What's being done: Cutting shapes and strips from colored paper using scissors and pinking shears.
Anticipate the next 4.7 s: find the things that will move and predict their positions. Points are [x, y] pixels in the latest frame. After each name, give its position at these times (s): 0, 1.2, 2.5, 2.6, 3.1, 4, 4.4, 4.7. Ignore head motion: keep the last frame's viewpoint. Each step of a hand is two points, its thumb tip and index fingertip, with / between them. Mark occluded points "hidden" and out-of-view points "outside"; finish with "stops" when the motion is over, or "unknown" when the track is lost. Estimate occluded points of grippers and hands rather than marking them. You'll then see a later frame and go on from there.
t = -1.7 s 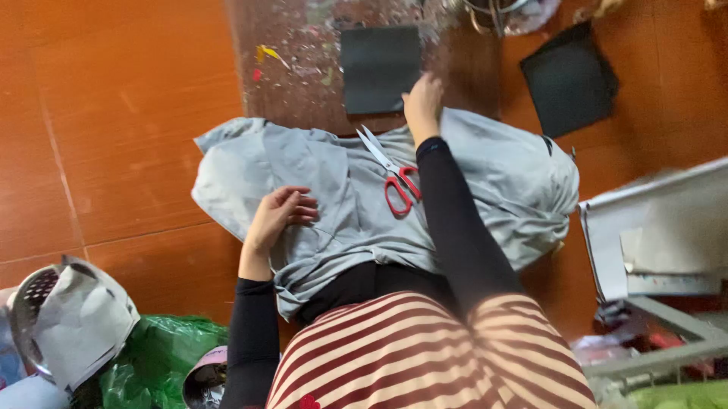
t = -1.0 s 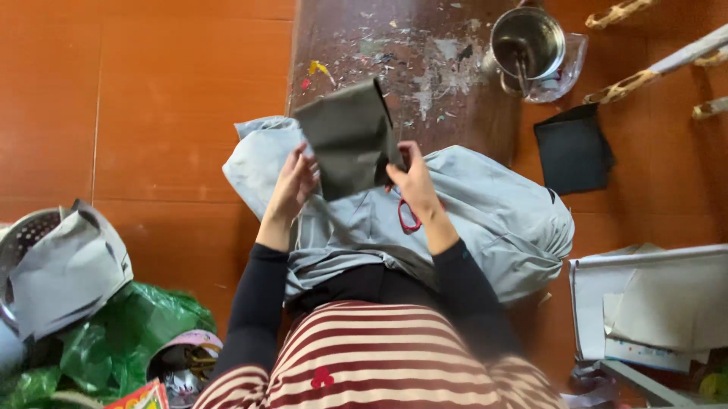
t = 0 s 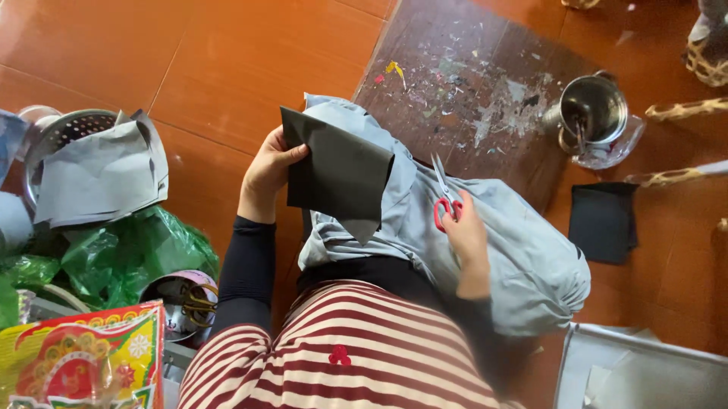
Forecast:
folded black paper: [338, 173] [354, 178] [376, 204] [383, 206] [389, 188] [413, 161] [400, 179] [378, 131]
red-handled scissors: [445, 195] [424, 237] [412, 225] [413, 222] [441, 211] [454, 188] [481, 184] [481, 199]
left hand: [305, 144]/[308, 125] [335, 154]/[346, 143] [379, 166]/[371, 163] [387, 176]/[375, 172] [382, 169]/[378, 164] [367, 152]/[383, 146] [368, 172]/[389, 152] [357, 144]/[361, 132]
right hand: [450, 215]/[463, 191] [450, 259]/[409, 248] [421, 248]/[393, 236] [420, 238]/[398, 230] [445, 221]/[418, 219] [430, 197]/[425, 195] [438, 209]/[467, 186] [461, 208]/[472, 193]

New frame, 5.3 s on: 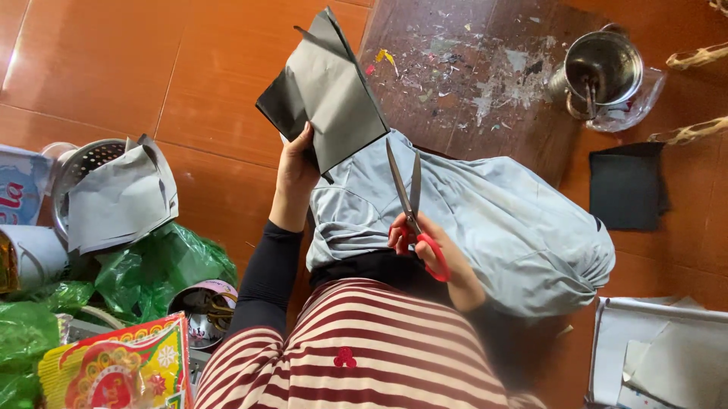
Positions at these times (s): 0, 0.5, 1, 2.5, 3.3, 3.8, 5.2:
folded black paper: [328, 93] [357, 122] [363, 137] [377, 137] [464, 153] [599, 221] [588, 227]
red-handled scissors: [412, 218] [426, 213] [427, 212] [497, 151] [518, 180] stops
left hand: [307, 125]/[304, 108] [327, 138]/[332, 128] [332, 139]/[332, 134] [362, 141]/[365, 123] [432, 156]/[441, 151] [400, 216]/[403, 214] [391, 205]/[389, 203]
right hand: [423, 247]/[395, 226] [456, 228]/[404, 223] [448, 228]/[410, 223] [486, 160]/[494, 158] [491, 188]/[503, 173] [606, 244]/[625, 245] [526, 396]/outside

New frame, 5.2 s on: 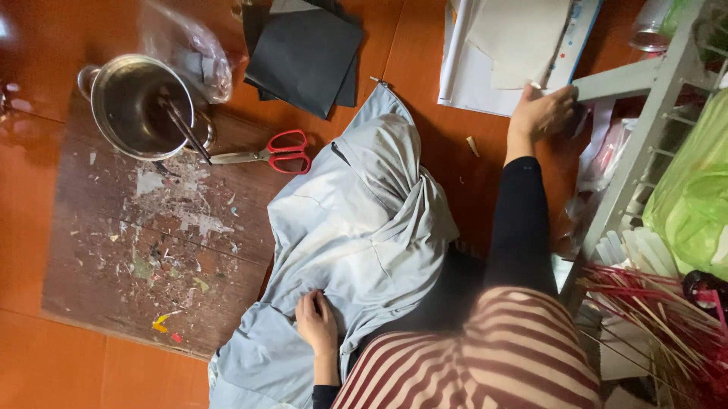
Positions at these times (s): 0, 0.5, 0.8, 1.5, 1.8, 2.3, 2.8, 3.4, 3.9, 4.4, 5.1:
bundle of white and blue-printed papers: [518, 51] [521, 42] [530, 44] [537, 18] [538, 9] outside hidden hidden hidden hidden hidden
left hand: [320, 293]/[319, 292] [324, 292]/[322, 291] [323, 291]/[322, 290] [317, 292]/[315, 291] [316, 291]/[315, 290] [326, 281]/[324, 281] [320, 282]/[318, 282] [321, 273]/[319, 272] [320, 273]/[319, 274] stops
right hand: [528, 83]/[579, 84] [540, 100]/[557, 99] [526, 97]/[523, 90] [490, 92]/[488, 85] [474, 111]/[475, 107] [488, 65]/[484, 50] outside [468, 21]/outside [523, 19]/outside outside unknown

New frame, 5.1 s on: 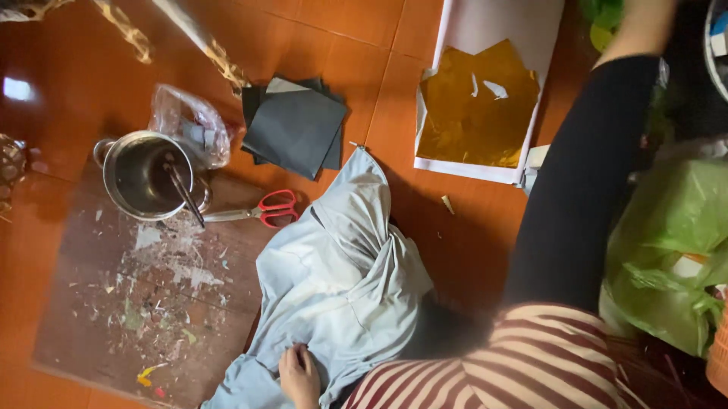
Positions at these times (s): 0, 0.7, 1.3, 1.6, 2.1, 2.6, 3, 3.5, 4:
gold foil sheets: [478, 108] [496, 98] [372, 54] [334, 52] stops
stack of folded white-backed red paper: [500, 28] [500, 28] [500, 28] [500, 28] [503, 71] [325, 289] outside outside outside
left hand: [303, 348]/[302, 348] [310, 342]/[308, 341] [313, 341]/[312, 340] [310, 345]/[309, 344] [336, 345]/[324, 333] [337, 342]/[323, 331] [250, 362]/[246, 355] [218, 367]/[224, 340] [216, 370]/[220, 345]

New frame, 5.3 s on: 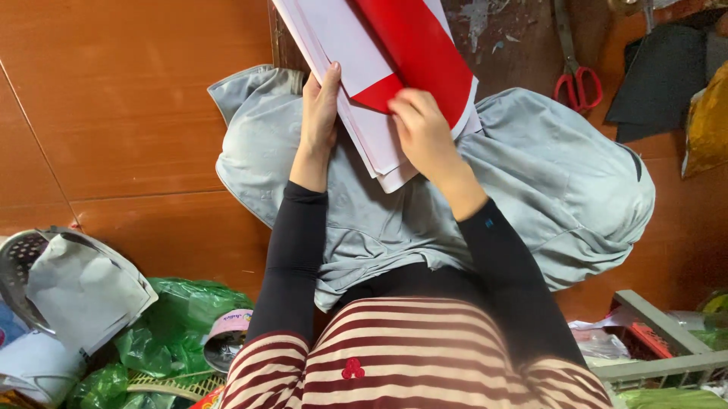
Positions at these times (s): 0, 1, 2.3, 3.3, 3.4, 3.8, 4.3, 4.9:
stack of folded white-backed red paper: [381, 70] [387, 60] [380, 60] [400, 34] [396, 36] [395, 37] [396, 41] [397, 66]
left hand: [334, 66]/[341, 56] [331, 69]/[337, 60] [343, 80]/[337, 65] [359, 88]/[341, 57] [362, 93]/[337, 57] [366, 99]/[306, 47] [368, 101]/[335, 41] [369, 100]/[354, 59]
right hand: [399, 113]/[396, 99] [399, 91]/[399, 77] [520, 86]/[517, 85] [498, 72]/[490, 63] [485, 80]/[483, 74] [481, 81]/[484, 79] [463, 99]/[470, 64] [413, 149]/[414, 136]

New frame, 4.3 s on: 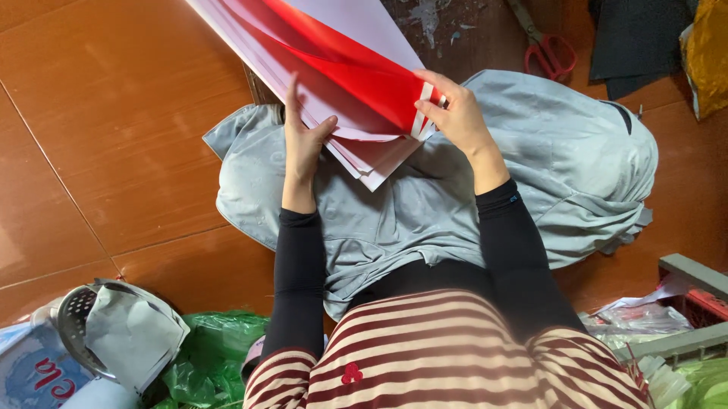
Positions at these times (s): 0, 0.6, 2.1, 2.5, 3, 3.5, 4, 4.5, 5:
stack of folded white-backed red paper: [330, 66] [341, 85] [301, 52] [292, 60] [277, 63] [288, 61] [344, 39] [345, 46] [347, 40]
folded white-backed red sheet: hidden hidden outside [364, 12] [327, 18] [349, 9] [111, 214] [118, 242] [97, 233]
left hand: [333, 122]/[291, 74] [335, 121]/[314, 86] [298, 127]/[254, 95] [254, 147]/[246, 121] [267, 193]/[228, 159] [248, 148]/[239, 128] [60, 274]/[30, 259] [201, 196]/[163, 204] [310, 90]/[301, 87]
right hand: [420, 104]/[418, 71] [377, 159]/[375, 148] [393, 93]/[394, 93] [394, 87]/[380, 74] [391, 73]/[375, 57] [398, 86]/[388, 65] [436, 93]/[427, 69] [428, 105]/[421, 80] [418, 117]/[423, 84]

